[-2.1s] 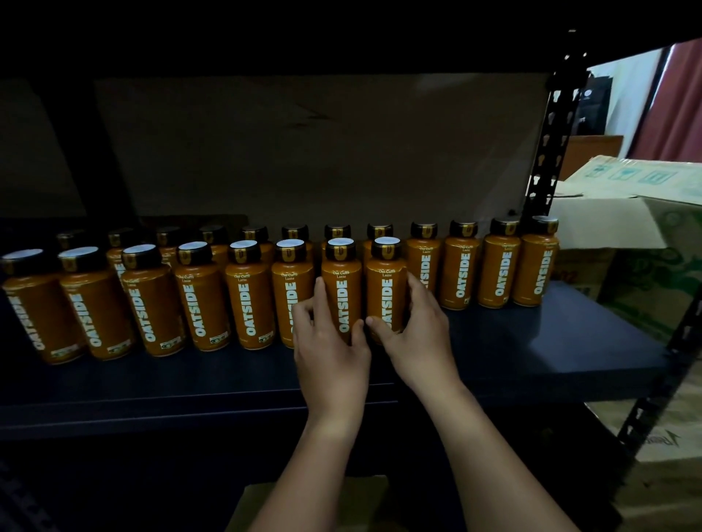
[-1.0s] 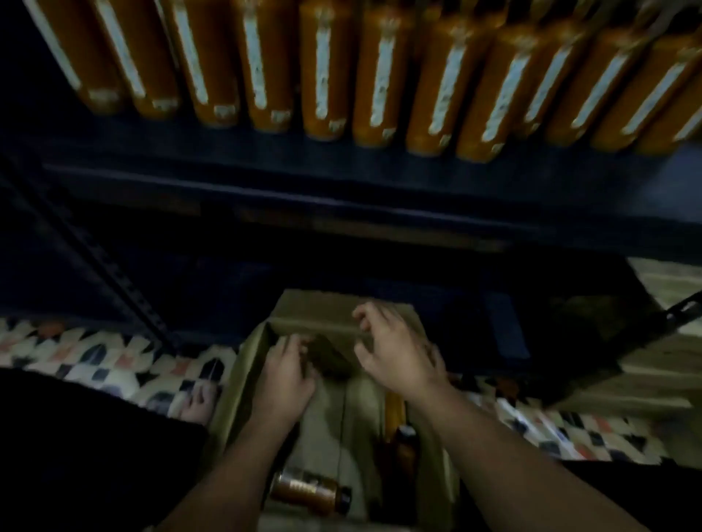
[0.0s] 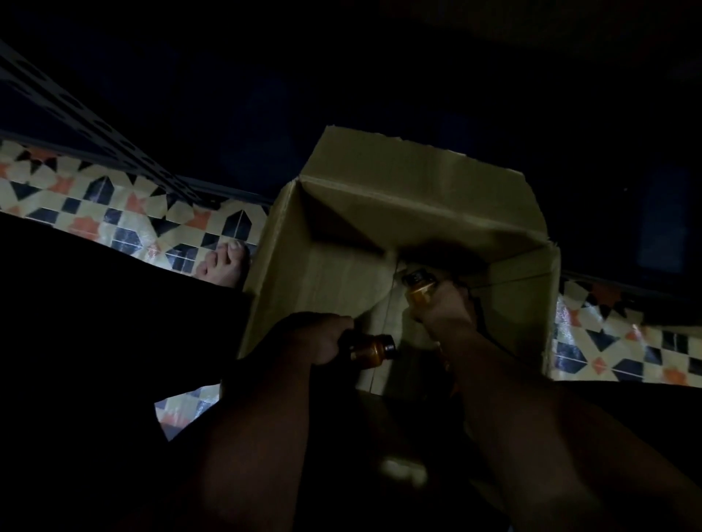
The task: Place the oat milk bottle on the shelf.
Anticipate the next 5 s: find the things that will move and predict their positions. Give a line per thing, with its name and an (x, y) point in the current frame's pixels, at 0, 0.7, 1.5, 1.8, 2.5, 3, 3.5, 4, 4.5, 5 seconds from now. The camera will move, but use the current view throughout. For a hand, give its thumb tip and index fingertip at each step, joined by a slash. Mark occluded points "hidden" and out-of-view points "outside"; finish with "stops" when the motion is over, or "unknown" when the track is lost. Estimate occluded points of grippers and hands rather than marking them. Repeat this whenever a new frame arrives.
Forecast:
orange Oatside oat milk bottle: (360, 350) (396, 288) hidden hidden hidden hidden hidden hidden hidden hidden
orange Oatside oat milk bottle: (426, 298) (455, 275) hidden hidden hidden hidden hidden hidden hidden hidden
left hand: (367, 348)/(370, 332) (418, 301)/(395, 254) unknown
right hand: (411, 313)/(433, 292) (420, 284)/(449, 258) unknown

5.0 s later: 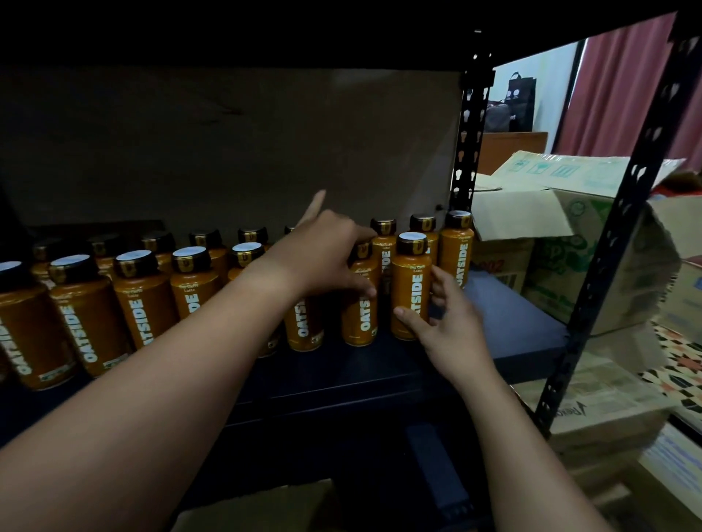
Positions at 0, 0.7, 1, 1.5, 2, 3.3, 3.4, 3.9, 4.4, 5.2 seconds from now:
orange Oatside oat milk bottle: (410, 286) (394, 284) (394, 284) (395, 285) (397, 284) hidden hidden hidden hidden (395, 285)
orange Oatside oat milk bottle: hidden hidden hidden hidden hidden outside outside outside outside (351, 514)
brown cardboard box with blue print: (258, 509) (258, 509) (258, 509) (258, 509) (258, 509) (258, 509) (258, 509) outside outside outside
left hand: (380, 286)/(381, 226) (368, 285)/(368, 227) (367, 287)/(366, 225) (321, 291)/(327, 237) (358, 281)/(352, 227) outside outside outside outside (252, 497)/(270, 451)
right hand: (397, 309)/(430, 262) (384, 305)/(419, 256) (383, 305)/(419, 255) (383, 306)/(421, 257) (386, 305)/(422, 255) outside outside outside outside (344, 471)/(387, 438)

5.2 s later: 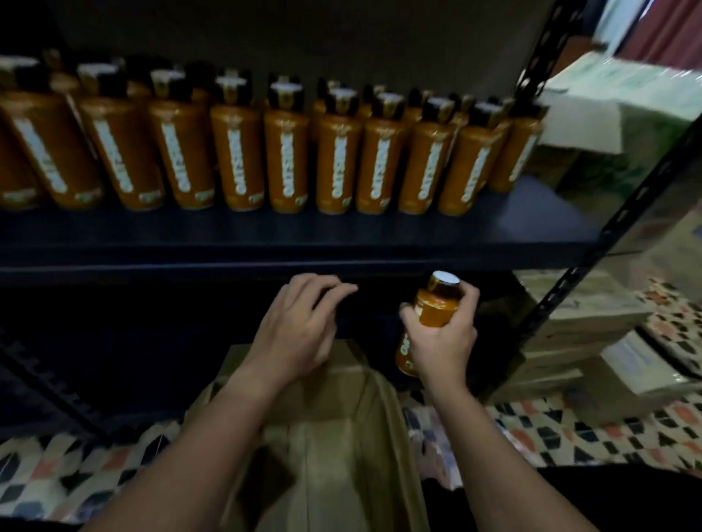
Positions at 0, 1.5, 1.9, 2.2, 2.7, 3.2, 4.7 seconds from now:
orange Oatside oat milk bottle: (471, 161) (471, 161) (471, 161) (471, 161) (471, 161) (471, 161) (456, 170)
orange Oatside oat milk bottle: (429, 322) (523, 169) (526, 170) (527, 169) (515, 164) stops
left hand: (327, 317)/(345, 284) (419, 244)/(429, 223) (418, 245)/(428, 223) (418, 245)/(428, 223) (419, 244)/(430, 223) (418, 244)/(429, 223) (503, 113)/(514, 99)
right hand: (403, 307)/(445, 286) (496, 188)/(535, 153) (491, 190)/(543, 152) (488, 191)/(547, 149) (482, 193)/(535, 149) (482, 194)/(531, 151) (486, 188)/(532, 149)

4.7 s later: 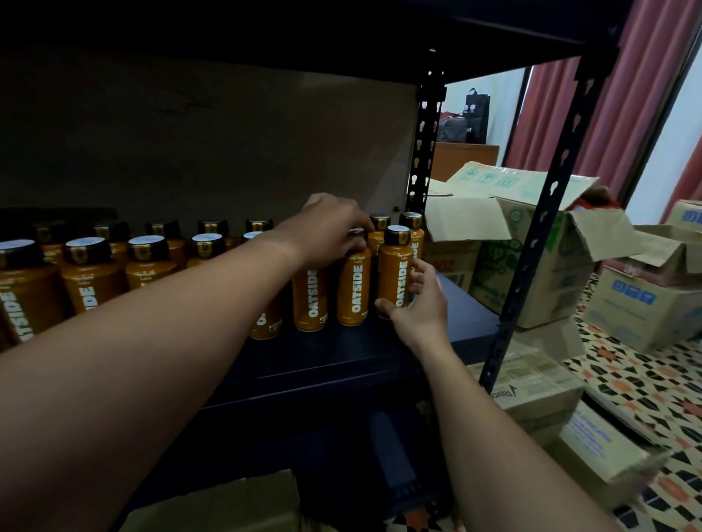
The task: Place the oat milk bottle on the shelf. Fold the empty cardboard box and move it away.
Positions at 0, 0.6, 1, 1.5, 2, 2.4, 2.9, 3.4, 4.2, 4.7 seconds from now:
orange Oatside oat milk bottle: (353, 281) (356, 279) (363, 298) stops
brown cardboard box with blue print: (219, 508) (219, 508) (219, 508) outside outside outside outside outside outside outside
left hand: (365, 237)/(376, 224) (357, 245)/(371, 214) (232, 457)/(244, 430) outside outside outside outside outside outside outside
right hand: (378, 298)/(412, 257) (377, 299)/(420, 254) (307, 425)/(319, 410) outside/(322, 508) outside/(339, 507) outside/(359, 470) outside outside outside outside

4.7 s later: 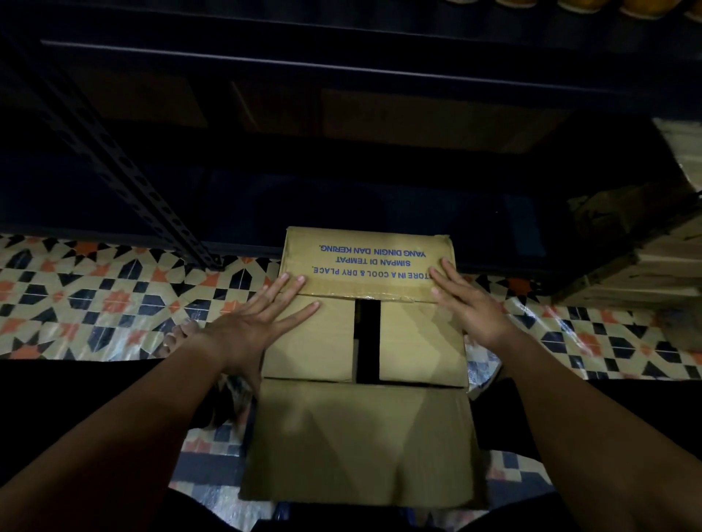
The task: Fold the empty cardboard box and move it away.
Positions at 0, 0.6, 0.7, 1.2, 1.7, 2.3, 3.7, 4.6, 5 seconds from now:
brown cardboard box with blue print: (365, 340) (366, 309) (365, 308) (367, 303) (375, 287) hidden hidden hidden hidden
left hand: (261, 395)/(314, 296) (313, 307)/(262, 255) (317, 287)/(281, 251) (318, 277)/(293, 253) (318, 266)/(303, 242) outside unknown
right hand: (432, 289)/(427, 269) (433, 279)/(430, 261) (425, 285)/(430, 258) (426, 281)/(432, 254) (436, 272)/(445, 246) outside unknown

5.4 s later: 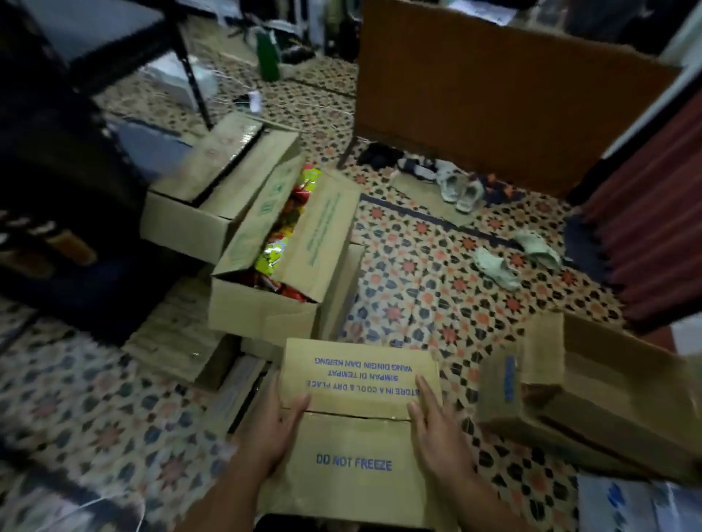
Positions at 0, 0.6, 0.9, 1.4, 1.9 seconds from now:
brown cardboard box with blue print: (356, 428) (240, 428) (178, 382) (132, 325) (137, 306)
left hand: (309, 393)/(289, 365) (160, 450)/(120, 449) (101, 415)/(58, 427) (63, 352)/(27, 370) (87, 330)/(56, 344)
right hand: (412, 400)/(419, 372) (270, 364)/(262, 336) (201, 320)/(194, 296) (149, 285)/(138, 270) (151, 273)/(137, 258)

